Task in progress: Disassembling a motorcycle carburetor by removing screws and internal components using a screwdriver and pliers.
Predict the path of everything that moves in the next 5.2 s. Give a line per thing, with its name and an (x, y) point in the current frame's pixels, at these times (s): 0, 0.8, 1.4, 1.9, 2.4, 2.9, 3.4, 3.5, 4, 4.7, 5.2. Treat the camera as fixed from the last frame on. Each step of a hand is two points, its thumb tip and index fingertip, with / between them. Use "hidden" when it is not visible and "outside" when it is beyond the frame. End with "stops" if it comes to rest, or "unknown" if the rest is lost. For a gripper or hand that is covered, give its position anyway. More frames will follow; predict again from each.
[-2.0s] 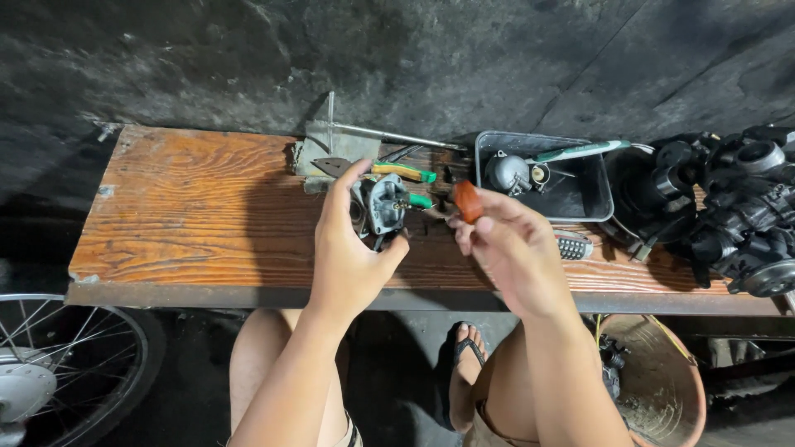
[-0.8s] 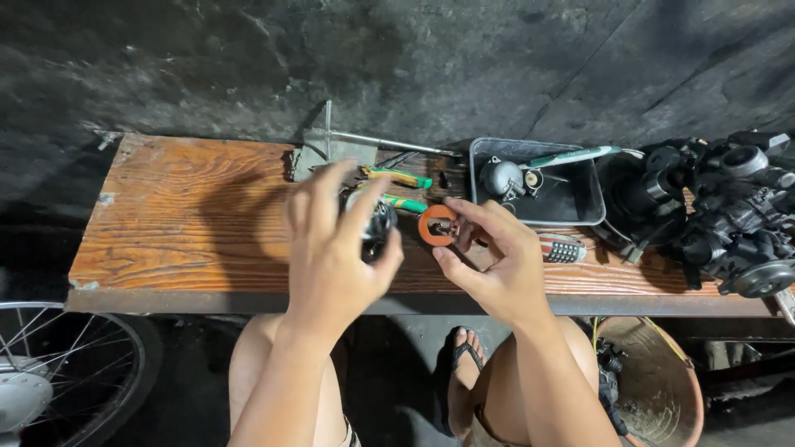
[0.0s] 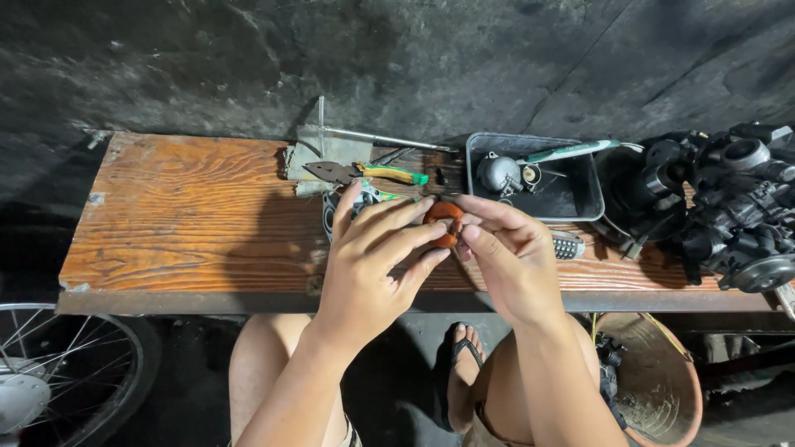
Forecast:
gray metal carburetor body: (348, 206) (348, 206) (348, 206) (348, 206) (359, 219) (364, 224) (411, 229) (418, 228) (435, 228) (328, 173) (308, 183)
orange carburetor float: (445, 223) (418, 203) (445, 178) (433, 191) stops
steel T-handle wrench: (380, 139) (380, 139) (380, 139) (380, 139) (380, 139) (380, 139) (380, 139) (380, 139) (380, 139) (380, 139) (357, 128)
left hand: (445, 245)/(444, 228) (424, 225)/(413, 213) (429, 201)/(432, 183) (389, 156)/(381, 144) (374, 219)/(374, 194) (375, 212)/(384, 200) (405, 215)/(419, 206) (409, 214)/(419, 205) (427, 215)/(435, 203) (352, 184)/(298, 132) (341, 191)/(278, 139)
right hand: (468, 232)/(463, 201) (450, 223)/(448, 195) (517, 207)/(506, 214) (488, 215)/(469, 205) (399, 229)/(396, 204) (365, 251)/(378, 181) (399, 274)/(424, 191) (398, 272)/(428, 189) (411, 268)/(445, 187) (403, 177)/(383, 154) (371, 137)/(367, 129)

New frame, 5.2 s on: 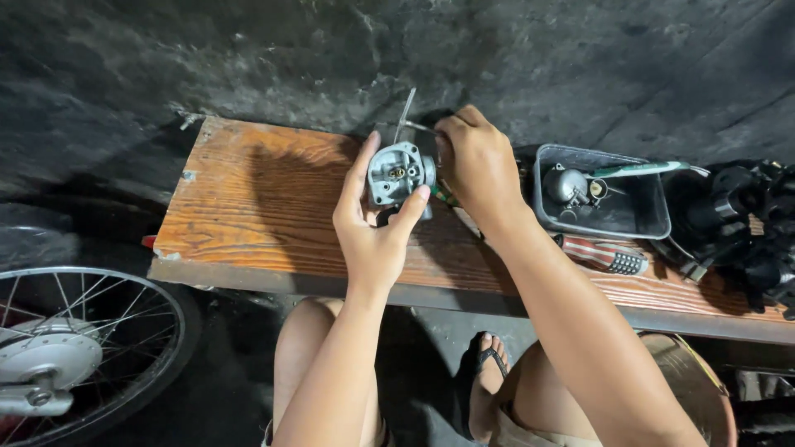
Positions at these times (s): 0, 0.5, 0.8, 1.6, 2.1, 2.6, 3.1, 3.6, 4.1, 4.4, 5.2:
gray metal carburetor body: (399, 178) (435, 194) (449, 197) (441, 198) (441, 198) (440, 198) (439, 200) (438, 204) (435, 205) (430, 200) (409, 215)
steel T-handle wrench: (432, 130) (580, 182) (604, 207) (582, 207) (582, 207) (581, 208) (583, 210) (583, 215) (582, 217) (577, 219) (540, 248)
left hand: (425, 188)/(374, 135) (469, 200)/(446, 153) (480, 201)/(468, 157) (472, 197)/(465, 158) (471, 199)/(468, 162) (469, 199)/(465, 161) (470, 202)/(468, 161) (471, 205)/(469, 162) (468, 208)/(465, 166) (474, 210)/(458, 163) (452, 225)/(442, 183)
right hand: (442, 140)/(440, 132) (618, 182)/(620, 167) (649, 216)/(649, 207) (642, 213)/(641, 208) (639, 211)/(635, 210) (638, 213)/(635, 211) (634, 212)/(637, 213) (619, 214)/(631, 223) (613, 217)/(628, 227) (598, 218)/(617, 225) (591, 265)/(576, 260)

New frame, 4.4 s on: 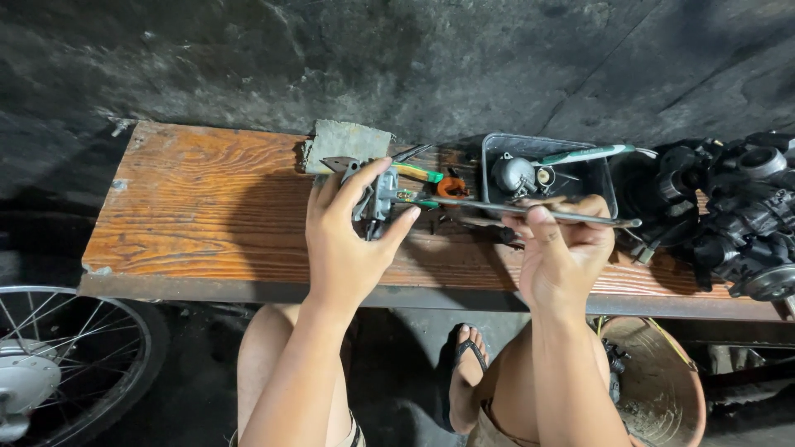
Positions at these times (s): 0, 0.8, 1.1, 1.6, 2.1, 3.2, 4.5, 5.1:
gray metal carburetor body: (373, 199) (352, 216) (357, 220) (360, 205) (360, 205) (368, 213) (359, 212) (362, 220)
steel T-handle wrench: (522, 210) (488, 242) (488, 245) (492, 242) (492, 239) (480, 248) stops
left hand: (412, 208)/(388, 160) (391, 224)/(375, 181) (389, 230)/(380, 192) (399, 234)/(405, 214) (398, 222)/(399, 216) (391, 230)/(404, 192) (403, 228)/(394, 201) (394, 230)/(396, 203)
right hand: (541, 208)/(561, 215) (538, 256)/(524, 252) (521, 262)/(520, 254) (523, 258)/(524, 253) (588, 292)/(526, 233) (502, 262)/(496, 258) (507, 253)/(496, 259) (512, 261)/(509, 271)

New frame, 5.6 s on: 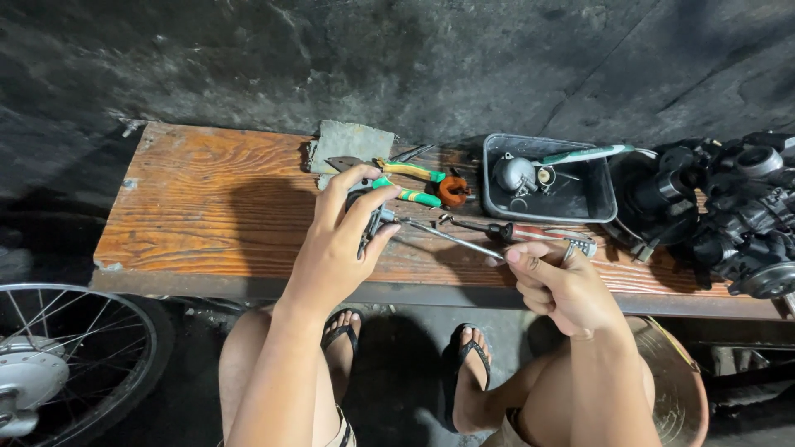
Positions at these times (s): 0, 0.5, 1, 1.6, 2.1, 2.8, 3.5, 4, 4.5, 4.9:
gray metal carburetor body: (366, 215) (367, 215) (365, 212) (365, 212) (365, 212) (366, 211) (366, 212) (362, 211) (348, 202) (351, 206)
steel T-handle wrench: (478, 248) (479, 249) (478, 247) (478, 248) (479, 247) (478, 247) (478, 247) (482, 250) (535, 181) (486, 98)
left hand: (394, 221)/(399, 189) (393, 222)/(401, 193) (391, 220)/(391, 195) (391, 220)/(395, 200) (392, 218)/(394, 197) (394, 220)/(396, 199) (392, 221)/(400, 197) (387, 220)/(394, 195) (382, 207)/(372, 189) (389, 216)/(373, 198)
right hand: (513, 255)/(506, 262) (512, 258)/(501, 261) (513, 256)/(497, 255) (512, 257)/(498, 258) (517, 255)/(504, 258) (513, 255)/(502, 260) (514, 257)/(501, 255) (497, 268)/(496, 252) (556, 209)/(554, 207) (512, 244)/(497, 102)

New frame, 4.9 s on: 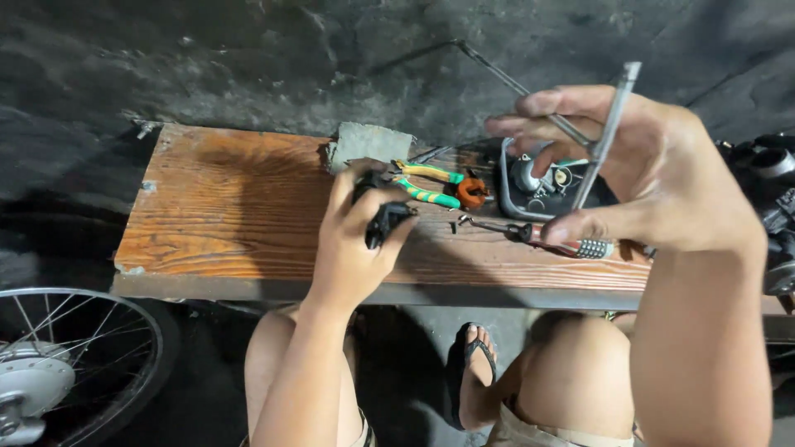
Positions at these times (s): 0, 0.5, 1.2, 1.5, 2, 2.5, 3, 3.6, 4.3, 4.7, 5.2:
gray metal carburetor body: (379, 209) (396, 216) (416, 210) (419, 209) (415, 210) (411, 207) (405, 207) (404, 204) (424, 211) (437, 215) (433, 218)
orange carburetor float: (472, 192) (472, 192) (472, 192) (472, 192) (472, 192) (472, 192) (485, 174) (481, 163) (486, 182) stops
steel T-handle wrench: (537, 102) (466, 102) (422, 138) stops
left hand: (416, 218)/(401, 201) (425, 222)/(417, 205) (444, 217)/(437, 194) (445, 217)/(438, 195) (444, 219)/(436, 197) (440, 216)/(437, 194) (436, 210)/(434, 200) (434, 206)/(429, 197) (448, 220)/(444, 185) (450, 227)/(458, 188) (446, 241)/(460, 191)
right hand: (552, 244)/(539, 105) (461, 103)/(448, 127) (453, 136)/(447, 133) (496, 167)/(496, 184) (496, 168)/(493, 179) (504, 192)/(501, 183) (483, 213)/(484, 188) (488, 194)/(485, 166) (459, 226)/(458, 212) (464, 227)/(460, 220) (457, 229)/(462, 220)

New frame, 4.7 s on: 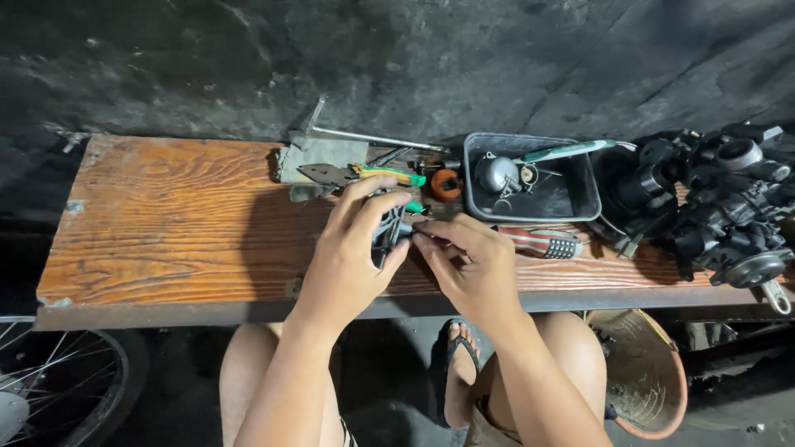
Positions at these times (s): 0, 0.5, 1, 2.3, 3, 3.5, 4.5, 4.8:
left hand: (406, 239)/(408, 197) (403, 252)/(413, 200) (405, 245)/(414, 194) (405, 247)/(413, 196) (404, 246)/(412, 194) (404, 247)/(412, 195) (397, 258)/(411, 188) (406, 260)/(411, 198)

